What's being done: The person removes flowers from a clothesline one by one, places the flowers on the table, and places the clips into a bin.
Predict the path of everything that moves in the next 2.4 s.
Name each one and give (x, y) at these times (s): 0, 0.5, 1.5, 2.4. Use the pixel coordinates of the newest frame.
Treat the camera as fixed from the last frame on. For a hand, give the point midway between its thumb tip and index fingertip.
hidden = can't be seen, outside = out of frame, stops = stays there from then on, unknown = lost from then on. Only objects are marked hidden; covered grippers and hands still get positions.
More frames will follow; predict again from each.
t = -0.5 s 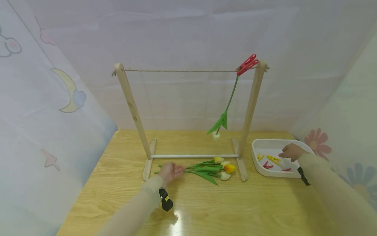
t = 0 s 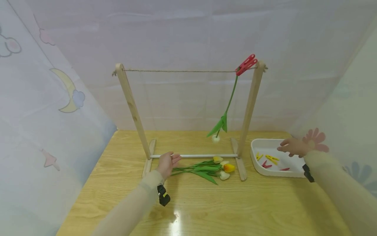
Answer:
left hand: (175, 153) (173, 142) (178, 127) unknown
right hand: (284, 147) (279, 139) (281, 98) unknown

